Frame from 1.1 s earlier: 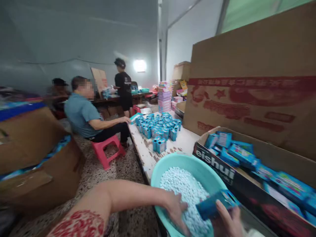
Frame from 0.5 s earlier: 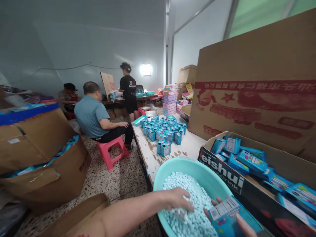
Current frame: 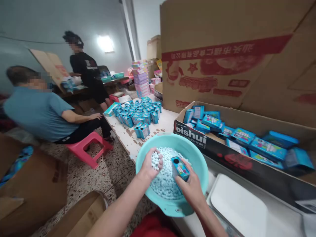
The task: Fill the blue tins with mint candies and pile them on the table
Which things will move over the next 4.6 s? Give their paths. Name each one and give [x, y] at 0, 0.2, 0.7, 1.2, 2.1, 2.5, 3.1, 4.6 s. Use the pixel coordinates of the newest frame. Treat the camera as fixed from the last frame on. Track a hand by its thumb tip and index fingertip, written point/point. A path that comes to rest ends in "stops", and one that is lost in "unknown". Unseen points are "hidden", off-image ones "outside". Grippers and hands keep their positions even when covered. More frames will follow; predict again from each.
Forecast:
blue candy tin: [180, 168] [174, 170] [172, 170] [173, 169] [173, 168] [189, 166] [188, 166] [174, 168]
handful of mint candies: [156, 160] [161, 153] [165, 155] [167, 154] hidden hidden hidden hidden
left hand: [157, 147]/[158, 152] [161, 138]/[161, 144] [166, 141]/[164, 147] [167, 142]/[166, 150] [162, 143]/[162, 153] [183, 185]/[181, 173] [161, 187]/[160, 186] [170, 142]/[167, 149]
right hand: [177, 176]/[177, 158] [172, 174]/[171, 162] [170, 173]/[170, 164] [171, 172]/[173, 164] [173, 170]/[177, 163] [187, 166]/[194, 162] [186, 165]/[193, 162] [173, 171]/[176, 164]

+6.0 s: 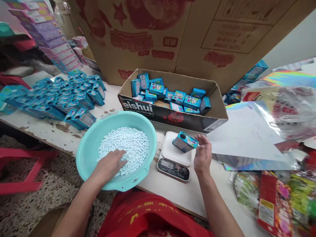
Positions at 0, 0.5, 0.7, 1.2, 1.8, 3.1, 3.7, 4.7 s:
blue candy tin: [185, 142] [185, 142] [185, 142] [186, 142] [185, 142] [127, 152] [130, 150] [182, 143]
left hand: [124, 159]/[126, 153] [125, 159]/[126, 154] [125, 159]/[126, 154] [122, 167]/[123, 169] [127, 172]/[126, 174] [94, 126]/[101, 141] [84, 124]/[94, 141] [126, 159]/[126, 156]
right hand: [200, 144]/[201, 137] [209, 150]/[207, 150] [206, 149]/[205, 150] [196, 148]/[198, 141] [186, 146]/[192, 138] [123, 158]/[125, 149] [128, 156]/[131, 147] [206, 147]/[204, 143]

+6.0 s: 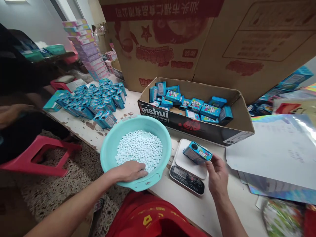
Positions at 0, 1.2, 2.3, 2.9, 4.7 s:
blue candy tin: [197, 153] [145, 150] [198, 154] [198, 154] [88, 121]
left hand: [147, 172]/[141, 176] [129, 125]/[133, 135] [146, 166]/[146, 166] [147, 168]/[145, 172] [91, 124]/[82, 121]
right hand: [205, 158]/[206, 153] [141, 156]/[144, 147] [205, 156]/[210, 148] [222, 161]/[225, 159] [168, 104]/[170, 92]

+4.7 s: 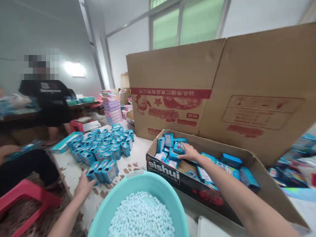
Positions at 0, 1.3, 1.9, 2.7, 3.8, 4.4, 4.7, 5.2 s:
blue candy tin: [179, 148] [187, 217] [179, 217] [157, 233] outside outside outside [158, 228]
left hand: [93, 176]/[86, 170] outside outside [124, 204]/[125, 213] [135, 198]/[135, 210] [140, 200]/[141, 210] [139, 202]/[142, 209] outside/[134, 226]
right hand: [179, 158]/[180, 144] [174, 220]/[173, 210] [171, 227]/[170, 211] [152, 234]/[157, 219] outside/[146, 232] outside/[147, 236] outside/[146, 236] [154, 231]/[160, 215]

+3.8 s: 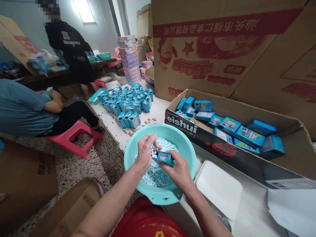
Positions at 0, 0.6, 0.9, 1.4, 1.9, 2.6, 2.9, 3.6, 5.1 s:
blue candy tin: [164, 158] [163, 158] [163, 159] [172, 153] [173, 156] [162, 159] [161, 158] [161, 157] [225, 185]
left hand: [156, 134]/[155, 141] [159, 136]/[160, 142] [159, 136]/[160, 141] [155, 158]/[153, 152] [163, 184]/[164, 184] [153, 134]/[152, 137] [154, 135]/[153, 139] [154, 134]/[154, 144] [150, 143]/[153, 142]
right hand: [163, 162]/[162, 155] [162, 162]/[162, 157] [161, 162]/[162, 157] [168, 155]/[173, 149] [169, 157]/[175, 151] [162, 163]/[163, 157] [160, 163]/[161, 158] [161, 161]/[161, 154] [224, 189]/[233, 180]

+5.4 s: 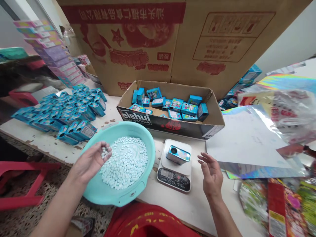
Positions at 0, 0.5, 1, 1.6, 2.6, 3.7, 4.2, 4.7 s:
blue candy tin: [178, 155] [178, 155] [178, 155] [167, 145] [125, 162] [150, 164] [182, 158] [182, 156]
left hand: [108, 148]/[108, 147] [134, 178]/[137, 173] [122, 150]/[120, 157] [134, 180]/[133, 176] [103, 141]/[105, 149] [109, 161]/[109, 160] [111, 170]/[114, 168] [115, 169]/[115, 168]
right hand: [202, 161]/[203, 153] [201, 160]/[204, 157] [194, 160]/[198, 152] [164, 150]/[170, 142] [125, 168]/[126, 161] [147, 169]/[152, 157] [180, 160]/[190, 148] [189, 204]/[199, 195]

